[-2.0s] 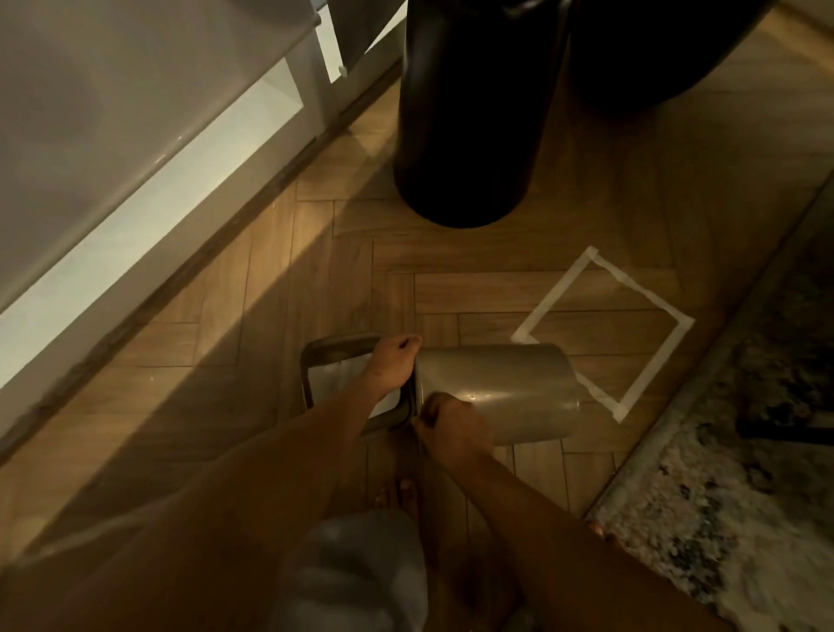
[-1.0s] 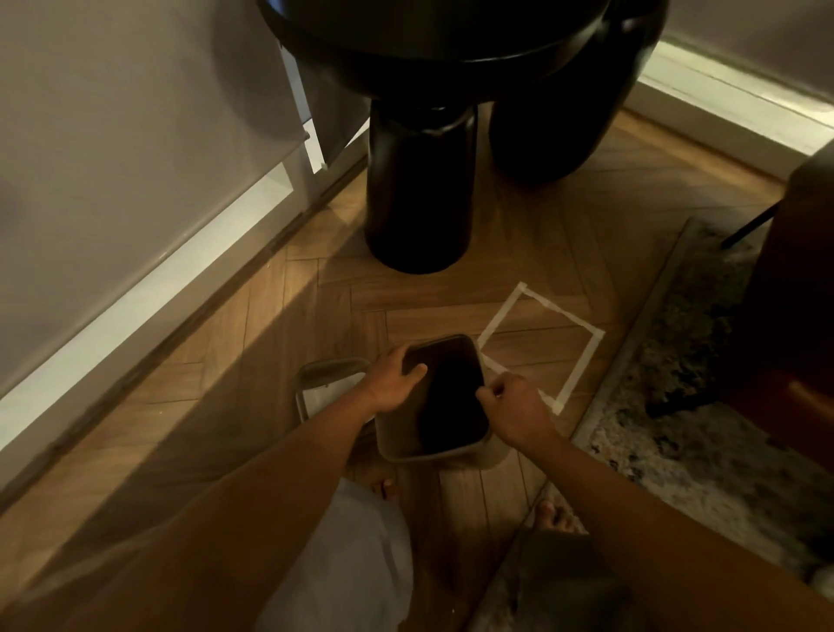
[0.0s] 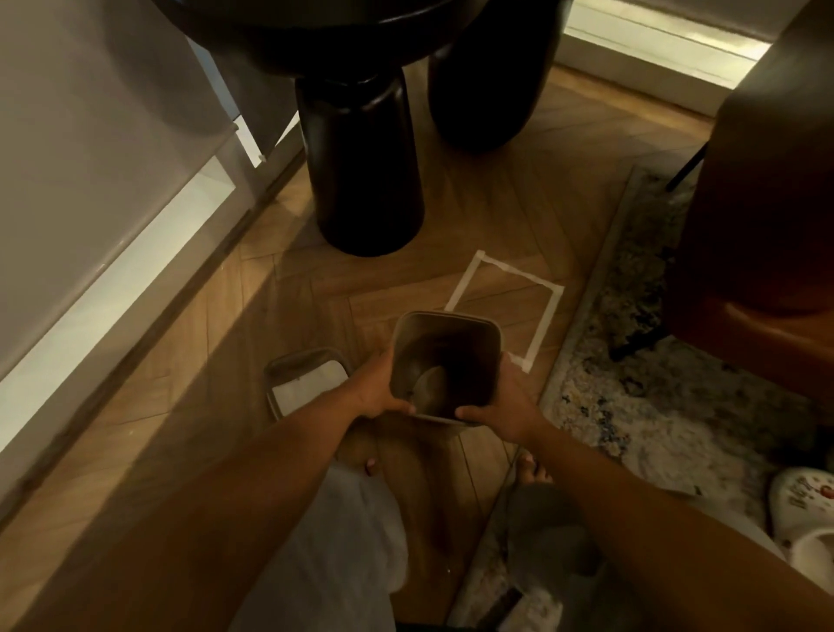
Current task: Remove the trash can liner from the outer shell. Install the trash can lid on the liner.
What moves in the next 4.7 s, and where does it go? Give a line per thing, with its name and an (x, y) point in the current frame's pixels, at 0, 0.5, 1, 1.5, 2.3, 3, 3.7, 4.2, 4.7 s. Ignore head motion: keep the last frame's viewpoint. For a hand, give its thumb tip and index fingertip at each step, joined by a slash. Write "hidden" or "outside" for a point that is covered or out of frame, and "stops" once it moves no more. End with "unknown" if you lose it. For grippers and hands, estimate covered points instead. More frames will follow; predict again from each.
beige trash can body: (446, 367) (463, 376) (474, 384) (474, 386) (469, 393) (469, 400) stops
trash can lid with white flap: (309, 384) (309, 384) (309, 384) (309, 384) (309, 384) (313, 393) (316, 393) (319, 399) (337, 378)
left hand: (422, 412)/(407, 336) (432, 414)/(423, 335) (439, 422)/(434, 342) (436, 424)/(436, 345) (352, 359)/(331, 345) (276, 405)/(272, 404) (287, 392)/(280, 402) (276, 387)/(272, 398) (261, 370)/(257, 368)
right hand: (463, 415)/(486, 359) (464, 427)/(499, 375) (480, 443)/(522, 374) (478, 446)/(519, 373) (454, 351)/(475, 314) (312, 386)/(317, 360) (316, 417)/(322, 394) (322, 439)/(312, 428) (353, 399)/(347, 401)

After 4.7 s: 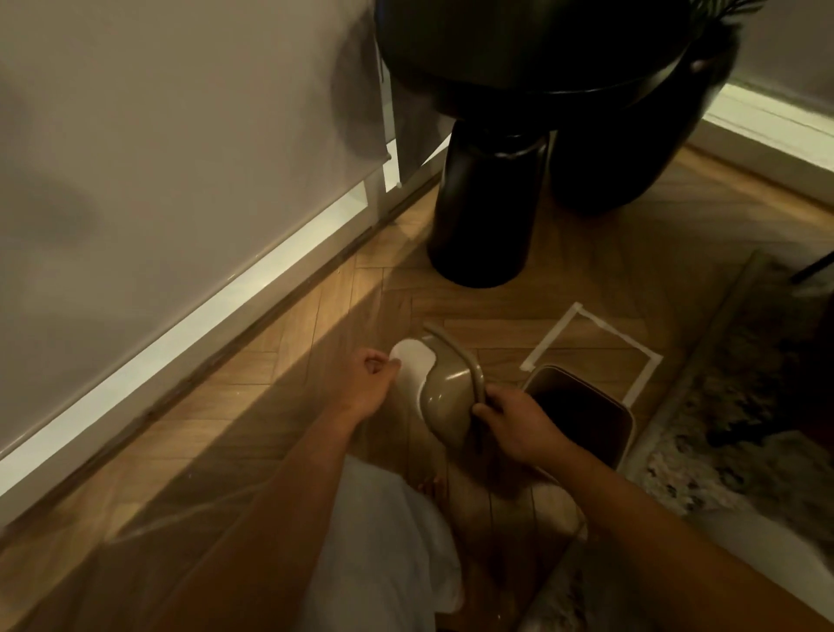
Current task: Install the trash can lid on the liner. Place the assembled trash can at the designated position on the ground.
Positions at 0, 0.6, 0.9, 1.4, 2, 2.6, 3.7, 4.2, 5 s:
trash can lid with white flap: (438, 387) (547, 381) (584, 376) (598, 379) (589, 392) (589, 406) (583, 426) (582, 427) (589, 421)
left hand: (397, 359)/(389, 357) (496, 354)/(481, 350) (527, 360)/(510, 357) (545, 380)/(523, 355) (541, 396)/(523, 372) (549, 387)/(532, 381) (544, 405)/(533, 382) (545, 406)/(537, 391) (557, 415)/(541, 378)
right hand: (475, 405)/(467, 406) (608, 387)/(585, 381) (657, 384)/(654, 375) (670, 375)/(667, 376) (640, 386)/(639, 387) (639, 408)/(642, 409) (621, 448)/(623, 431) (618, 451)/(619, 434) (602, 437)/(638, 409)

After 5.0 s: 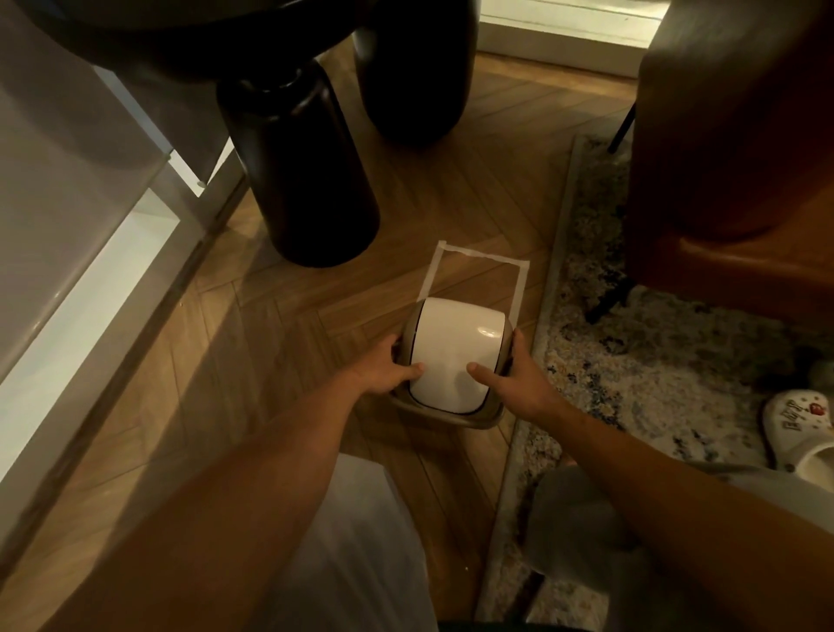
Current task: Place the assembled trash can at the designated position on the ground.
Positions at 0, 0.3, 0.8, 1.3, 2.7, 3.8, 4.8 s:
beige trash can body: (447, 422) (444, 425) (446, 423) (447, 406) (469, 329) (485, 275) (492, 271)
trash can lid with white flap: (455, 358) (454, 362) (453, 360) (454, 349) (472, 287) (494, 226) (503, 217)
left hand: (424, 367)/(404, 335) (427, 376)/(402, 334) (423, 393)/(400, 345) (423, 375)/(407, 336) (443, 315)/(417, 277) (470, 260)/(451, 231) (474, 253)/(462, 222)
right hand: (470, 369)/(497, 326) (473, 382)/(498, 336) (463, 404)/(498, 341) (465, 402)/(497, 334) (489, 327)/(509, 277) (508, 271)/(536, 233) (514, 263)/(543, 228)

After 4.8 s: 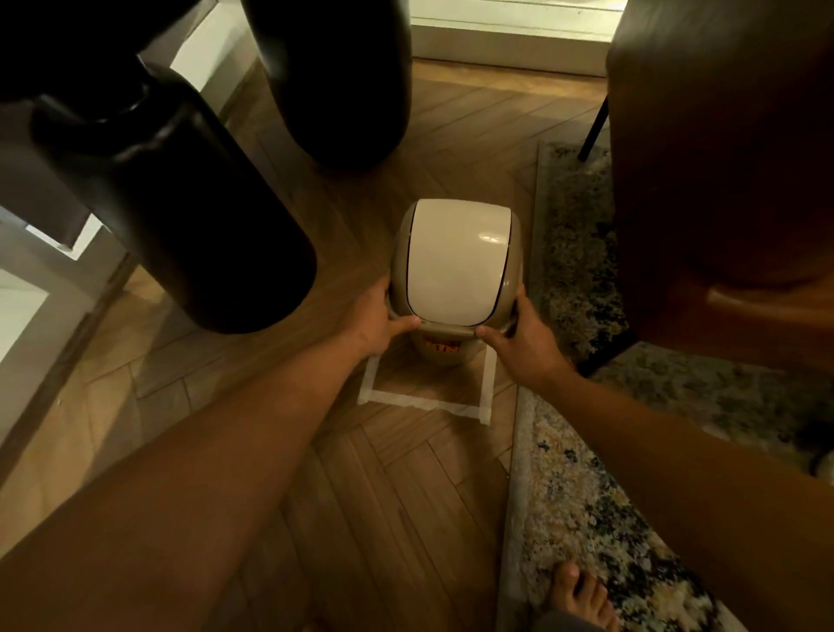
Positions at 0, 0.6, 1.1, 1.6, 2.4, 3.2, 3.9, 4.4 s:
beige trash can body: (446, 349) (429, 383) (432, 359) (432, 359) (434, 354) (436, 340) stops
trash can lid with white flap: (456, 266) (439, 296) (441, 273) (440, 271) (441, 269) (443, 256) stops
left hand: (421, 321)/(402, 277) (401, 353)/(379, 303) (403, 331)/(380, 285) (401, 330)/(382, 285) (402, 329)/(377, 239) (403, 311)/(374, 225) (401, 308)/(387, 271) (401, 310)/(383, 271)
right hand: (476, 330)/(512, 277) (466, 367)/(501, 310) (463, 340)/(496, 288) (465, 339)/(497, 286) (474, 342)/(509, 255) (474, 325)/(507, 239) (471, 319)/(489, 268) (473, 320)/(489, 266)

